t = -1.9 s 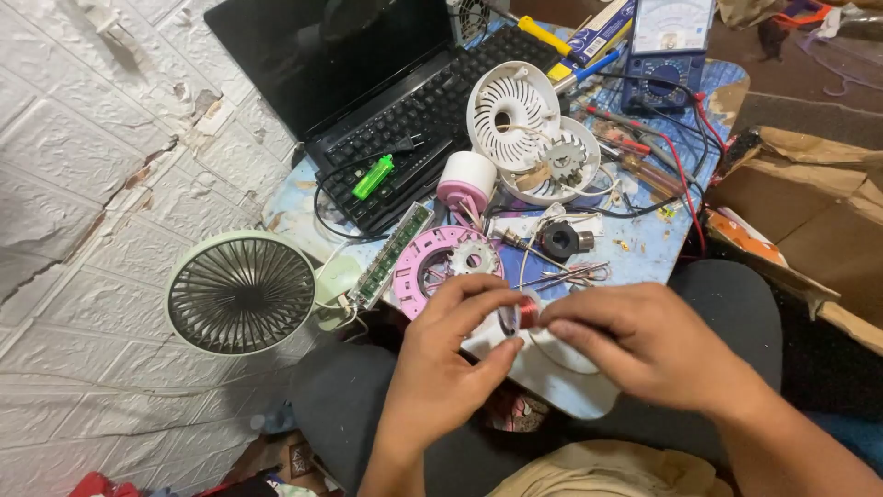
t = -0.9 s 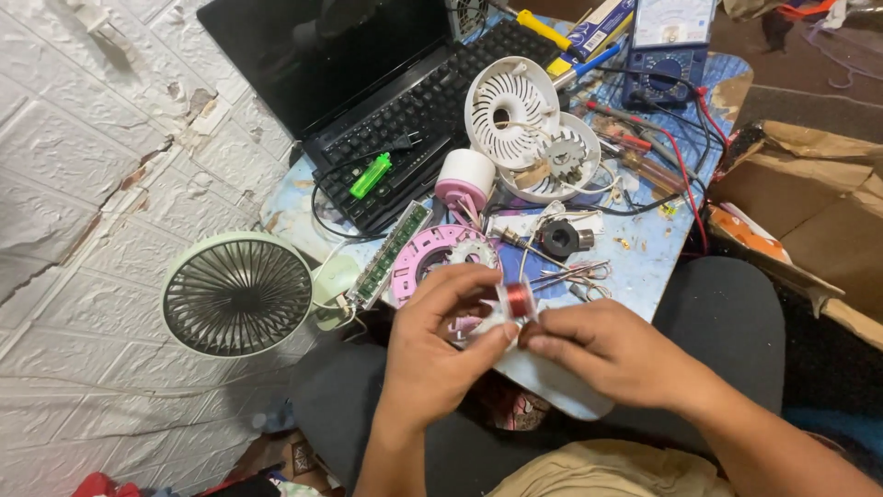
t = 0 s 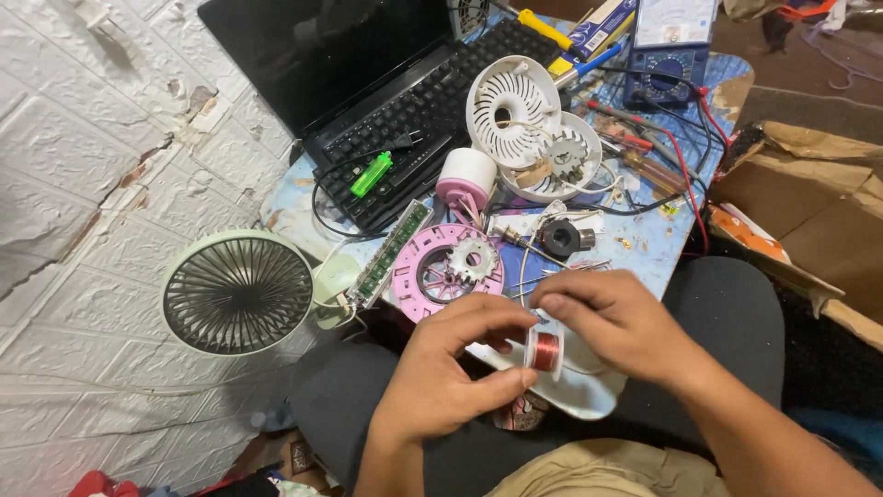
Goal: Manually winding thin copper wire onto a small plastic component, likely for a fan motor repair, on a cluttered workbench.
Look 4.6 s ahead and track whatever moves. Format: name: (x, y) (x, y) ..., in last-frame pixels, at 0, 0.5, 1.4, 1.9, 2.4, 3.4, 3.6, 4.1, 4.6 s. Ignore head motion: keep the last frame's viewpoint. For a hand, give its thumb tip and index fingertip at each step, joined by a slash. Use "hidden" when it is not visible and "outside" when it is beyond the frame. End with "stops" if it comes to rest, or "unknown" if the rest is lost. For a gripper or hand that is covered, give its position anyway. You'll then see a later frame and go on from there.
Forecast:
small spool of copper wire: (545, 351) (539, 325) (531, 300) (512, 269) (515, 276) (519, 280) (561, 327) (554, 315) (542, 310)
left hand: (531, 369)/(535, 325) (529, 347)/(532, 302) (523, 321)/(525, 282) (511, 295)/(497, 250) (510, 298)/(507, 257) (513, 303)/(508, 260) (549, 346)/(553, 306) (542, 338)/(545, 290) (534, 331)/(537, 285)
right hand: (546, 302)/(530, 305) (562, 303)/(543, 305) (557, 315)/(539, 308) (541, 311)/(519, 316) (544, 322)/(530, 320) (549, 336)/(542, 337) (570, 272)/(559, 274) (560, 279)/(546, 279) (564, 294)/(551, 293)

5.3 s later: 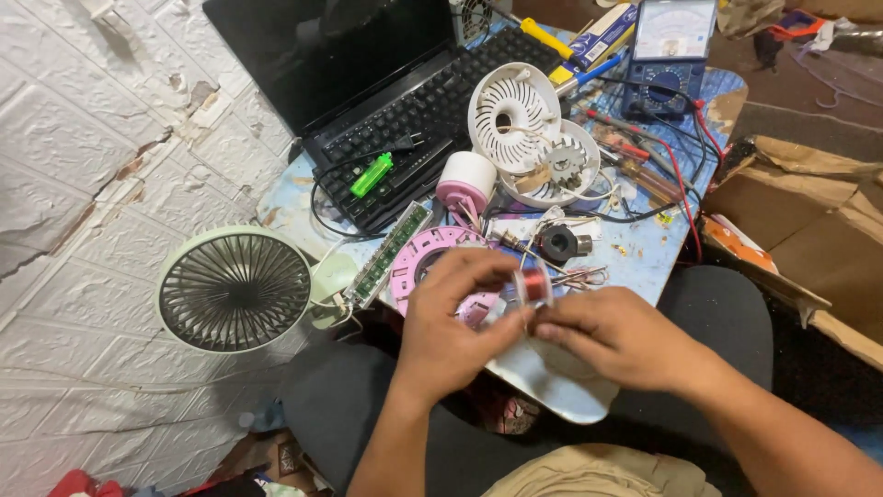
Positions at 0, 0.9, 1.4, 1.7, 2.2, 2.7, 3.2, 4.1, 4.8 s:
small spool of copper wire: (533, 286) (540, 303) (549, 322) (533, 298) (531, 292) (530, 280) (545, 301) (563, 325) (550, 307)
left hand: (523, 307)/(522, 265) (531, 321)/(532, 278) (537, 341)/(539, 296) (527, 316)/(523, 277) (527, 314)/(523, 272) (526, 298)/(516, 262) (537, 321)/(534, 280) (551, 339)/(554, 297) (541, 330)/(537, 282)
right hand: (541, 337)/(534, 336) (549, 331)/(542, 336) (556, 295)/(539, 300) (546, 362)/(542, 370) (552, 364)/(547, 370) (546, 334)/(535, 350) (551, 308)/(526, 315) (573, 291)/(558, 282) (565, 323)/(557, 332)

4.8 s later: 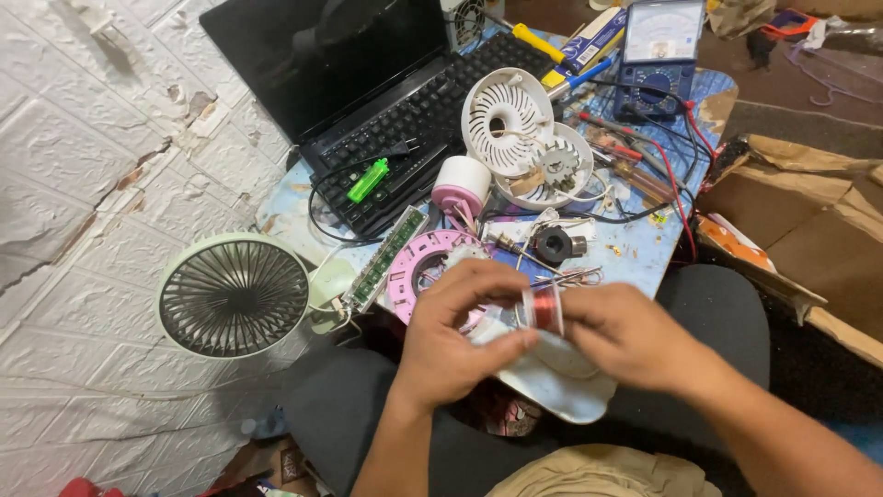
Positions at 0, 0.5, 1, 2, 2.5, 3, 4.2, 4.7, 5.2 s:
small spool of copper wire: (544, 308) (536, 293) (532, 297) (530, 297) (546, 333) (525, 361) hidden (496, 343) (489, 345)
left hand: (536, 331)/(530, 284) (529, 314)/(528, 275) (526, 315)/(523, 280) (527, 315)/(517, 280) (538, 351)/(540, 314) (517, 376)/(521, 338) (521, 350)/(529, 344) (524, 348)/(525, 348) (523, 352)/(521, 348)
right hand: (561, 324)/(554, 333) (545, 338)/(538, 342) (542, 349)/(532, 348) (548, 349)/(541, 351) (566, 314)/(548, 301) (544, 341)/(535, 348) (551, 347)/(539, 348) (616, 319)/(602, 326) (670, 318)/(659, 318)

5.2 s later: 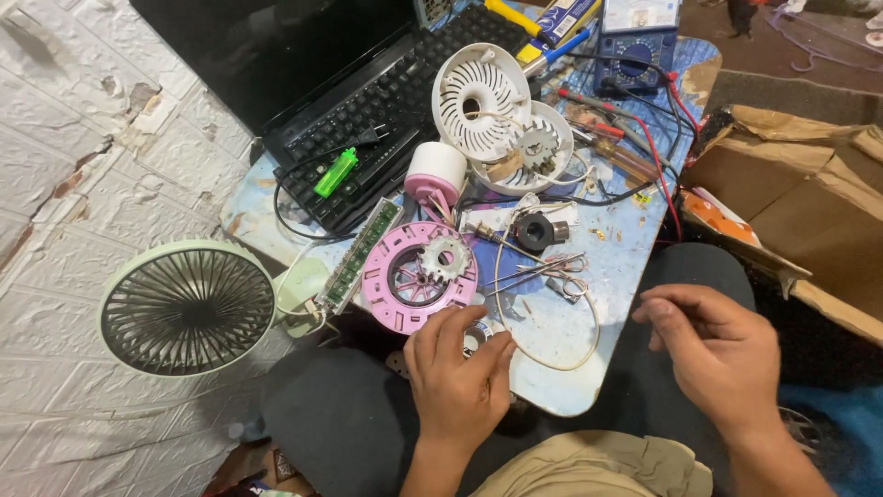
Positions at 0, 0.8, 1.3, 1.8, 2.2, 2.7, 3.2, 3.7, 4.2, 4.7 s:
thin strand of copper wire: hidden hidden hidden hidden (593, 290) (566, 264) (533, 234) (448, 244) hidden hidden
left hand: (509, 344)/(508, 339) (530, 385)/(520, 333) (447, 291)/(458, 251) (581, 362)/(566, 282) (553, 312)/(578, 306) (431, 308)/(475, 281) (315, 317)/(375, 295) (199, 252)/(222, 232) (91, 269)/(90, 224) (38, 292)/(52, 258)
right hand: (658, 301)/(648, 300) (645, 315)/(636, 316) (594, 335)/(596, 307) (587, 333)/(579, 321) (617, 278)/(614, 275) (610, 229)/(603, 222) (646, 194)/(637, 192) (647, 201)/(654, 178) (702, 184)/(712, 163) (738, 166)/(751, 152)

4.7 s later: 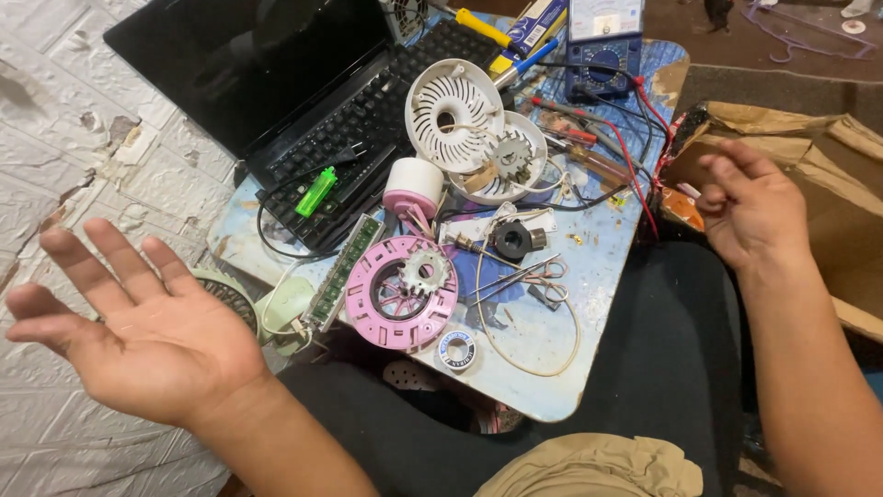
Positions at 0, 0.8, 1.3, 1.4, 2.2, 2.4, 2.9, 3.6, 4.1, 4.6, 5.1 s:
thin strand of copper wire: hidden hidden (367, 371) (364, 370) (462, 271) (446, 279) (474, 270) hidden hidden hidden hidden
left hand: (14, 328)/(30, 294) (381, 314)/(422, 314) (240, 416)/(287, 407) (207, 447)/(242, 440) (217, 485)/(215, 448) unknown
right hand: (712, 164)/(723, 149) (575, 286)/(571, 213) (483, 320)/(464, 336) (487, 319)/(465, 321) (484, 246)/(482, 246) (479, 260)/(475, 253) (481, 267)/(471, 257) (467, 255)/(460, 247) (483, 260)/(475, 254) (479, 260)/(473, 255) (495, 258)/(488, 253)

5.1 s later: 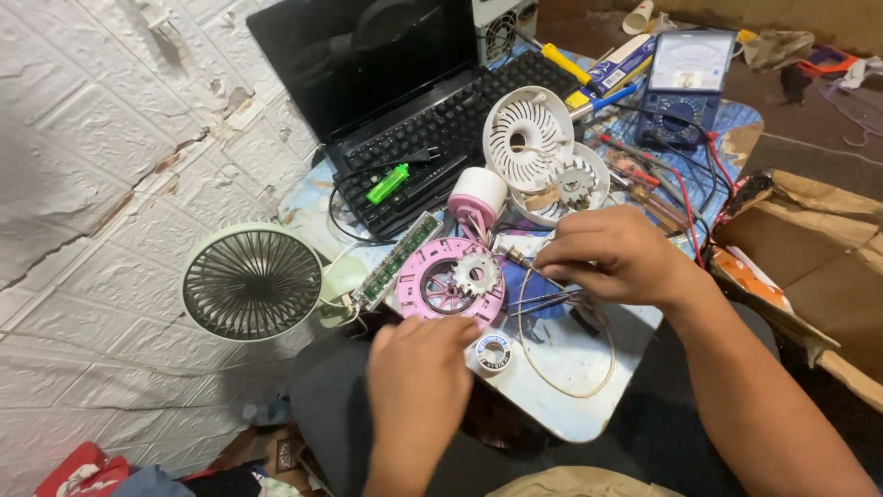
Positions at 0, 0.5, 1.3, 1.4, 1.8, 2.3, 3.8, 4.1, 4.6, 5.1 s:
left hand: (456, 337)/(474, 328) (524, 329)/(474, 280) (470, 352)/(405, 295) (526, 326)/(478, 276) (389, 357)/(411, 346) (516, 312)/(513, 288) (520, 338)/(464, 273) (444, 336)/(473, 322) (510, 339)/(448, 270) (310, 365)/(307, 343)
right hand: (545, 272)/(538, 267) (525, 289)/(516, 283) (547, 282)/(539, 275) (532, 294)/(524, 286) (566, 269)/(554, 262) (536, 289)/(525, 283) (529, 296)/(522, 289) (548, 280)/(539, 273) (535, 286)/(528, 278) (561, 265)/(554, 259)

